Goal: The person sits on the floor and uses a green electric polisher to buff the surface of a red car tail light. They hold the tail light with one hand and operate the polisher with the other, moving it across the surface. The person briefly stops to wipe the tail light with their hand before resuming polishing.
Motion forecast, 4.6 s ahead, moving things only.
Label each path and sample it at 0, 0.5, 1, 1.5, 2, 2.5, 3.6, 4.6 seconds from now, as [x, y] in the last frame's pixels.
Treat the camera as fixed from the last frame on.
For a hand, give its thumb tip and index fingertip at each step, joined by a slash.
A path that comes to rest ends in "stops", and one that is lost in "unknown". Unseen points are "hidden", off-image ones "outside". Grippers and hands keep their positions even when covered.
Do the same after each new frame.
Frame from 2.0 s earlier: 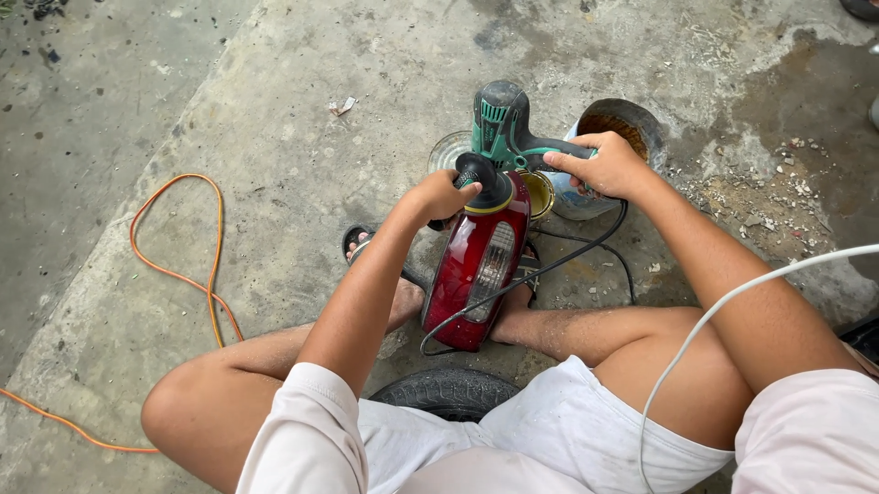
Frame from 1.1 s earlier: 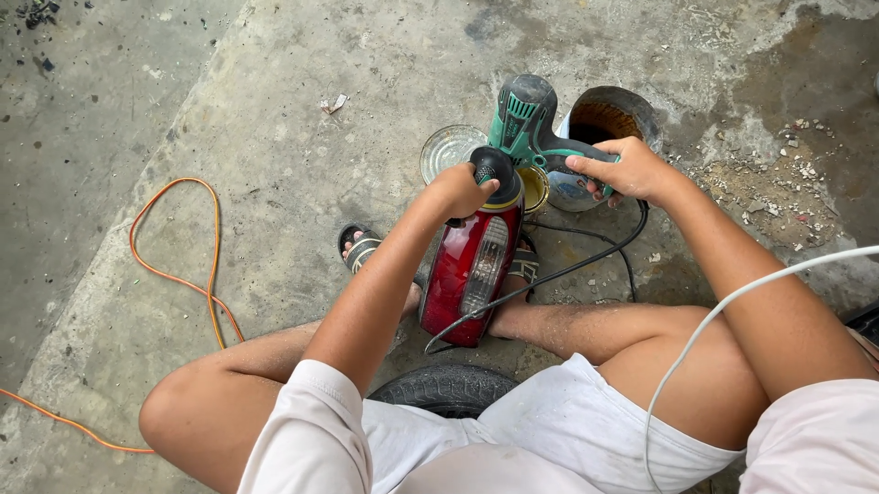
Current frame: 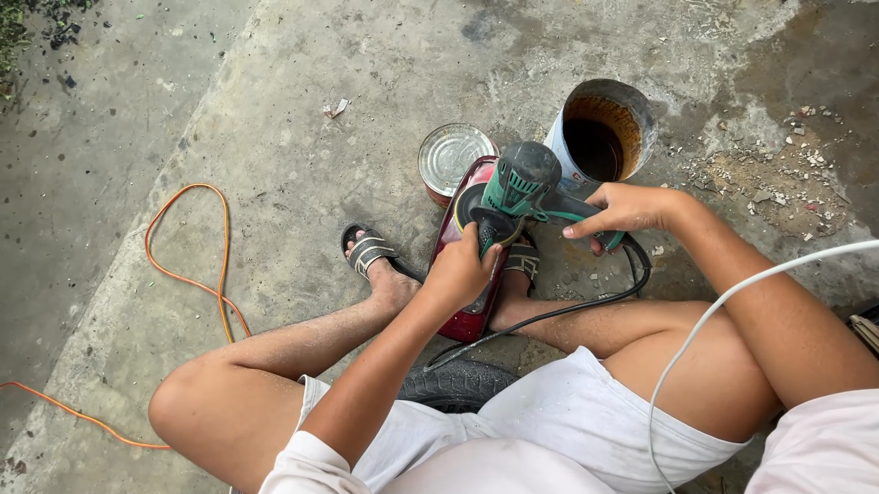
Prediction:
green electric polisher: [525, 192] [523, 239] [505, 303] [502, 323] [494, 330] [497, 315] [529, 163] [500, 119]
left hand: [499, 247]/[475, 231] [497, 292]/[476, 269] [499, 348]/[476, 321] [498, 364]/[471, 333] [495, 369]/[483, 339] [499, 357]/[483, 331] [516, 228]/[491, 214] [471, 167]/[459, 163]
right hand: [567, 239]/[581, 239] [576, 287]/[586, 277] [578, 339]/[576, 307] [579, 359]/[568, 321] [565, 362]/[558, 327] [563, 338]/[578, 320] [585, 194]/[582, 185] [544, 142]/[556, 130]

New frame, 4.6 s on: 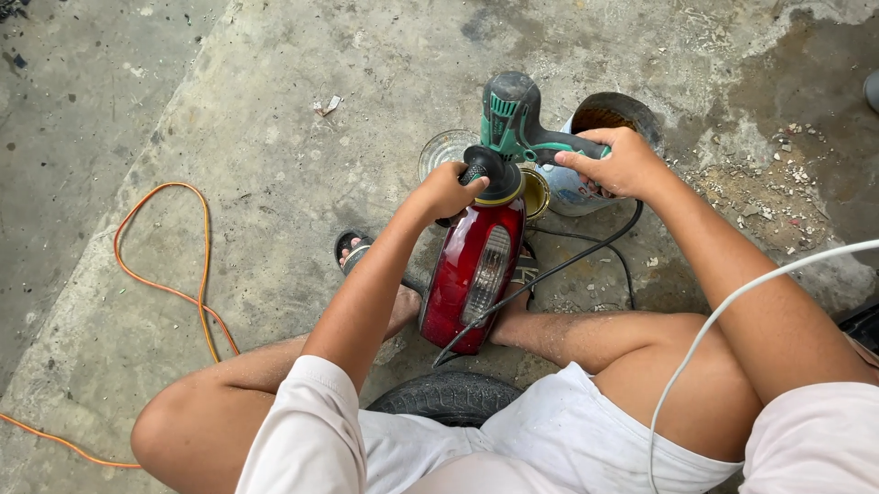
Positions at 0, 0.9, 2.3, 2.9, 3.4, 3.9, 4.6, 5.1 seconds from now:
green electric polisher: [512, 130] [455, 165] [414, 273] [418, 330] [422, 311] [441, 244] [490, 155] [512, 138]
left hand: [479, 179]/[464, 171] [442, 217]/[433, 212] [425, 312]/[415, 305] [452, 367]/[440, 359] [441, 351]/[418, 333] [444, 295]/[428, 281] [468, 208]/[449, 195] [488, 189]/[468, 177]
right hand: [561, 159]/[571, 145] [508, 182]/[516, 167] [462, 286]/[461, 255] [465, 346]/[449, 307] [475, 323]/[465, 288] [499, 259]/[498, 232] [539, 176]/[551, 164] [566, 163]/[575, 154]

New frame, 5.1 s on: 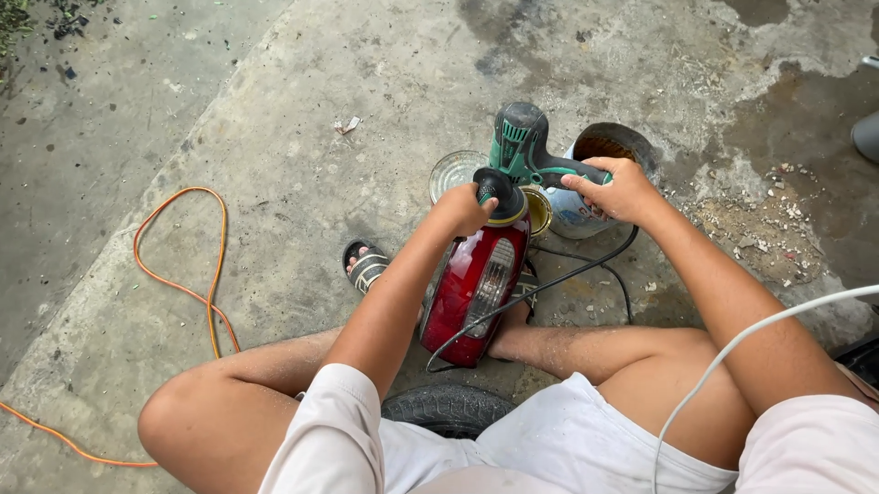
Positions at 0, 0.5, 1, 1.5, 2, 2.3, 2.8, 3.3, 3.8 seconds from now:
green electric polisher: [521, 156] [540, 176] [538, 220] [504, 265] [471, 294] [480, 252] [497, 187] [512, 165] [501, 170]
left hand: [496, 203]/[477, 192] [519, 233]/[495, 227] [514, 282]/[492, 263] [490, 325]/[464, 298] [470, 349]/[444, 325] [466, 313]/[447, 291] [468, 262]/[456, 239] [470, 237]/[465, 213] [471, 245]/[460, 222]
right hand: [569, 180]/[578, 173] [581, 212]/[595, 221] [580, 267]/[599, 268] [569, 306]/[580, 294] [539, 332]/[542, 304] [536, 285]/[538, 259] [540, 224]/[551, 202] [552, 195]/[564, 179] [545, 197]/[557, 181]

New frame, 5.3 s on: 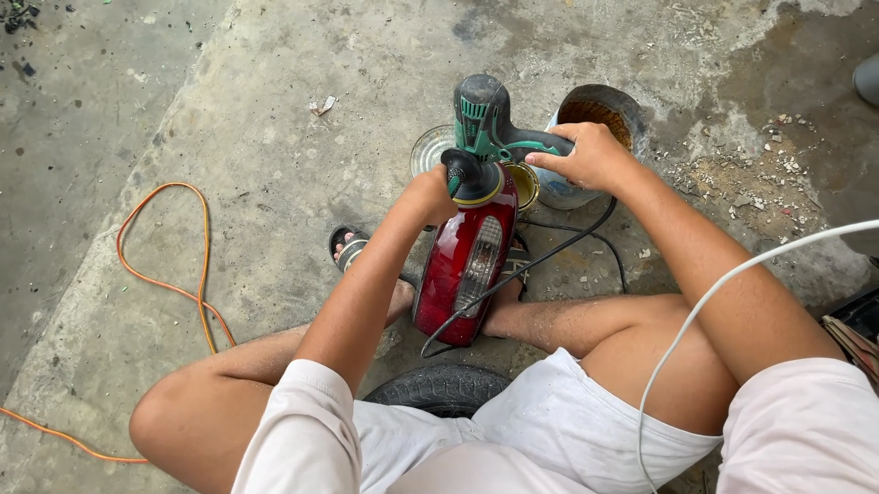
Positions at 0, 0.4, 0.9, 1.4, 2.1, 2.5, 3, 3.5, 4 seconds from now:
green electric polisher: [485, 130] [501, 126] [521, 162] [521, 210] [495, 303] [484, 332] [468, 339] [500, 279] [496, 201]
left hand: [453, 209]/[444, 186] [461, 205]/[455, 181] [477, 238]/[471, 215] [482, 284]/[469, 249] [481, 359]/[461, 325] [494, 385]/[474, 352] [479, 383]/[481, 374] [486, 336]/[475, 309] [477, 262]/[463, 237]
right hand: [526, 160]/[541, 146] [545, 159]/[557, 146] [565, 210]/[584, 207] [570, 262]/[586, 251] [573, 333]/[568, 316] [558, 348]/[557, 333] [550, 355]/[538, 333] [579, 319]/[573, 292] [561, 242]/[555, 215]

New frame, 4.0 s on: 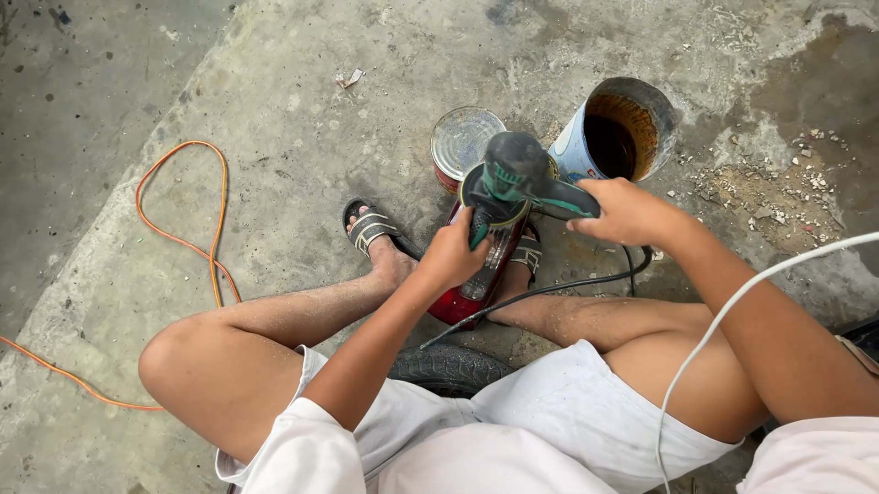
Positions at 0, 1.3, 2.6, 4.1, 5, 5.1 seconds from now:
green electric polisher: [518, 180] [435, 297] [479, 171] [444, 297] [498, 132] [508, 123]
left hand: [492, 240]/[480, 215] [450, 337]/[442, 326] [461, 239]/[445, 215] [464, 335]/[452, 320] [484, 198]/[466, 193] [487, 183]/[468, 179]
right hand: [579, 226]/[576, 200] [503, 321]/[484, 285] [529, 209]/[527, 171] [506, 312]/[474, 283] [547, 170]/[554, 138] [555, 163]/[561, 134]

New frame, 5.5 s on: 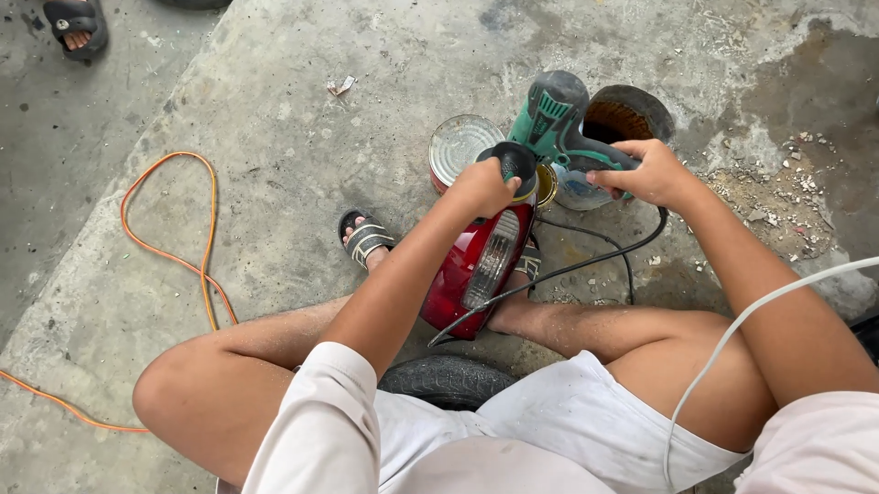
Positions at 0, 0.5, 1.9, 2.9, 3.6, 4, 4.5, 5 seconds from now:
green electric polisher: [554, 126] [554, 185] [469, 210] [471, 198] [439, 290] [434, 311] [450, 319] [488, 318]
left hand: [521, 184]/[496, 184] [520, 241]/[499, 224] [455, 265]/[437, 247] [458, 254]/[440, 237] [449, 335]/[419, 309] [450, 350]/[432, 341] [462, 363]/[456, 339] [488, 358]/[482, 331]
right hand: [591, 179]/[595, 167] [593, 239]/[599, 233] [529, 245]/[530, 215] [525, 231]/[528, 200] [496, 321]/[494, 289] [492, 337]/[479, 301] [522, 342]/[505, 305] [569, 349]/[555, 313]

